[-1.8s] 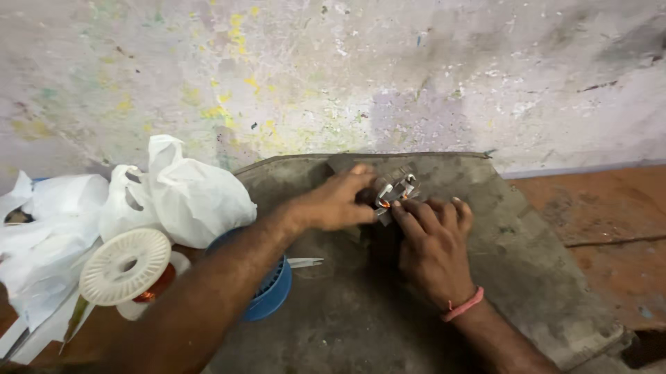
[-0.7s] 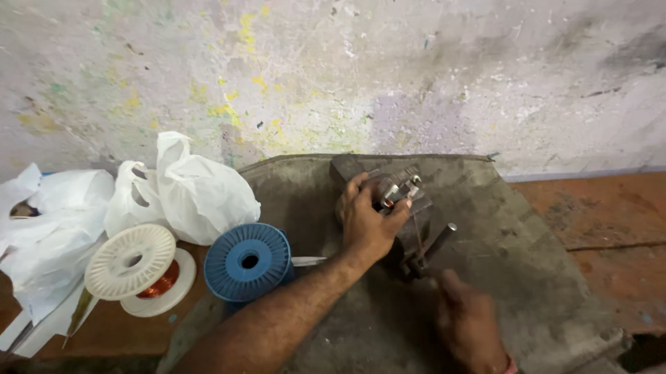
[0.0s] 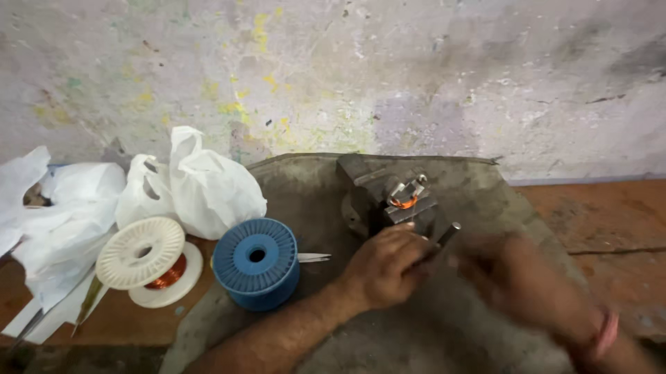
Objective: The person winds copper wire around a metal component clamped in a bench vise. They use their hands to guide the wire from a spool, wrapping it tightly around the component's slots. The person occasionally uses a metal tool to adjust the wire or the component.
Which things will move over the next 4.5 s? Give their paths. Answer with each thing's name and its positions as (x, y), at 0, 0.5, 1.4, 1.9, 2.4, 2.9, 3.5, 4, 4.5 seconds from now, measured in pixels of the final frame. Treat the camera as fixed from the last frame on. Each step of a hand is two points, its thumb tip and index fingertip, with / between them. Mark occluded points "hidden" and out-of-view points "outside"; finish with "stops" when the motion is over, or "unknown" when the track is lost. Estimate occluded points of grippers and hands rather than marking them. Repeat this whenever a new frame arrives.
thin copper wire: (414, 220) (423, 206) (413, 202) (405, 200) (404, 199) (396, 196) (397, 195) (397, 195) (406, 197)
left hand: (428, 266)/(433, 246) (407, 199)/(413, 195) (398, 193)/(393, 188) (395, 147)/(401, 127) (394, 169)/(412, 143) (393, 176)/(409, 147) (391, 155)/(380, 154) (391, 180)/(382, 183) (389, 181)/(388, 171)
right hand: (455, 262)/(453, 252) (438, 204)/(444, 208) (422, 198)/(427, 201) (421, 193)/(426, 197) (423, 189)/(427, 194) (408, 214)/(406, 192) (412, 220)/(404, 195) (413, 220)/(404, 197) (423, 210)/(420, 194)

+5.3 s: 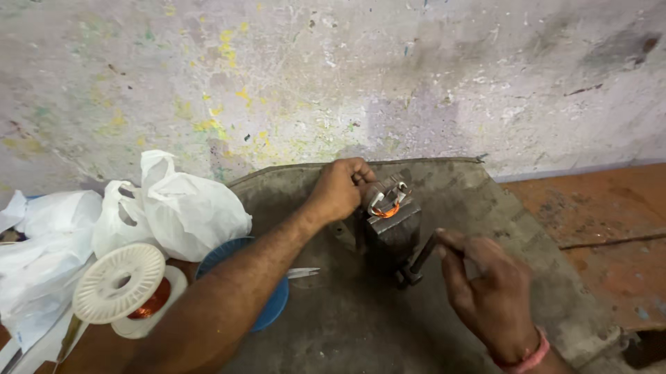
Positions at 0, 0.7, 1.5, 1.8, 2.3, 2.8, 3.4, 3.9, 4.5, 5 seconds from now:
thin copper wire: (388, 213) (385, 213) (377, 209) (378, 212) (376, 212) (378, 212) (381, 209) (386, 209) (409, 231) (412, 250)
left hand: (367, 189)/(370, 183) (370, 189)/(373, 182) (366, 189)/(380, 182) (373, 191)/(379, 187) (379, 193)/(382, 187) (366, 198)/(380, 185) (381, 222)/(379, 209) (385, 210)/(374, 192) (387, 213)/(375, 180) (388, 215)/(375, 188)
right hand: (444, 250)/(442, 235) (454, 266)/(468, 266) (394, 236)/(383, 205) (396, 234)/(384, 207) (395, 233)/(382, 207) (396, 235)/(385, 209) (394, 234)/(383, 212) (393, 242)/(383, 218) (426, 278)/(431, 264) (433, 322)/(427, 296)

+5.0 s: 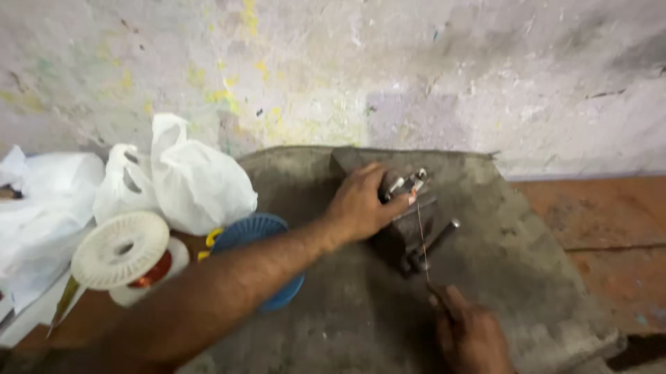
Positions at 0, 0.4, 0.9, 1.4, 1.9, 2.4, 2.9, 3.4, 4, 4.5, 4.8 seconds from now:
thin copper wire: (423, 239) (420, 243) (423, 210) (402, 201) (406, 199) (403, 201) (397, 200) (398, 200) (401, 199) stops
left hand: (409, 200)/(396, 173) (412, 269)/(447, 244) (436, 238)/(433, 236) (397, 205)/(388, 193) (405, 206)/(397, 203) (406, 204)/(398, 192) (385, 149)/(387, 119) (389, 170)/(401, 136) (384, 179)/(402, 147) (388, 179)/(408, 157) (388, 181)/(403, 163)
right hand: (439, 311)/(434, 284) (442, 309)/(433, 291) (518, 212)/(512, 209) (454, 195)/(460, 200) (425, 212)/(429, 213) (416, 195)/(420, 196) (416, 194)/(418, 194) (419, 192)/(422, 194) (427, 202)/(424, 186) (445, 246)/(443, 226) (432, 249)/(439, 222)

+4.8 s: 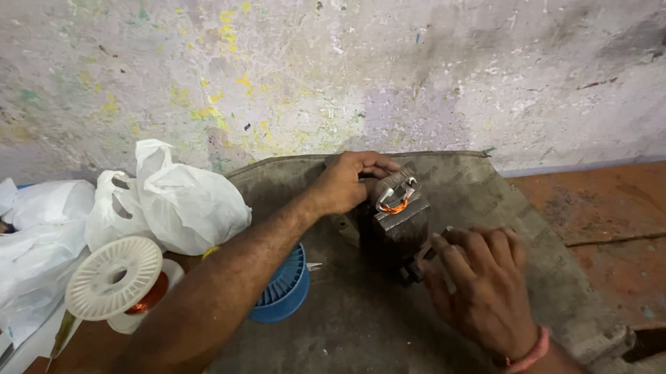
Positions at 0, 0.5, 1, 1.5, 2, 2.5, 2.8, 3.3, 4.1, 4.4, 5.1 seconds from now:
thin copper wire: (396, 208) (385, 209) (390, 208) (392, 208) (417, 216) (416, 235) (426, 245) (427, 255) (487, 207) (433, 212) (477, 235)
left hand: (381, 189)/(395, 170) (386, 188)/(394, 174) (378, 193)/(389, 186) (406, 227)/(393, 181) (406, 210)/(382, 180) (402, 209)/(386, 187) (403, 208)/(383, 180) (401, 208)/(384, 184) (403, 209)/(389, 180) (403, 207)/(389, 182) (404, 208)/(382, 174)
right hand: (429, 263)/(433, 235) (396, 238)/(393, 207) (399, 238)/(397, 207) (398, 242)/(399, 210) (419, 261)/(416, 233) (424, 276)/(426, 261) (461, 304)/(448, 302) (461, 315)/(469, 324) (572, 201)/(571, 220) (487, 254)/(501, 202) (543, 262)/(537, 266)

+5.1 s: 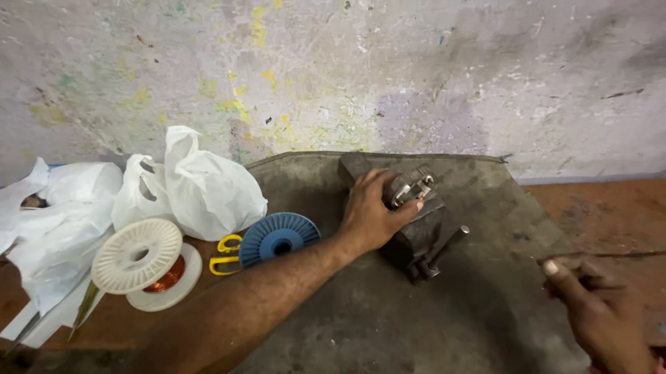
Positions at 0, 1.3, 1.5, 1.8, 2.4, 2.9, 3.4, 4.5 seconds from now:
thin copper wire: (489, 239) (482, 249) (480, 250) (462, 257) (423, 214) (419, 224) (407, 209) (412, 205)
left hand: (417, 205)/(397, 171) (418, 204)/(399, 185) (421, 205)/(400, 178) (418, 206)/(396, 183) (415, 205)/(394, 177) (389, 218)/(391, 183) (433, 259)/(424, 255) (398, 204)/(385, 186)

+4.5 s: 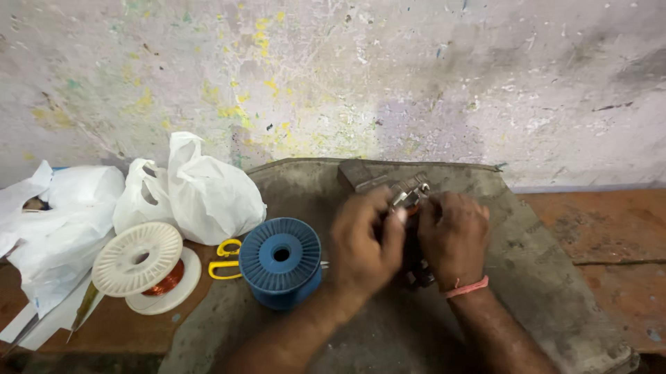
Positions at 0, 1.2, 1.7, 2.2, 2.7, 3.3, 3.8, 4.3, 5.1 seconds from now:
left hand: (399, 210)/(387, 192) (402, 188)/(414, 163) (400, 189)/(414, 164) (405, 179)/(404, 165) (385, 190)/(384, 193) (386, 192)/(389, 190) (386, 195)/(405, 183) (391, 196)/(404, 186) (385, 199)/(402, 181)
right hand: (427, 201)/(431, 203) (429, 216)/(424, 204) (434, 239)/(411, 202) (428, 247)/(406, 206) (435, 241)/(408, 206) (440, 253)/(437, 214) (437, 261)/(431, 229) (437, 278)/(442, 254) (418, 236)/(411, 207)

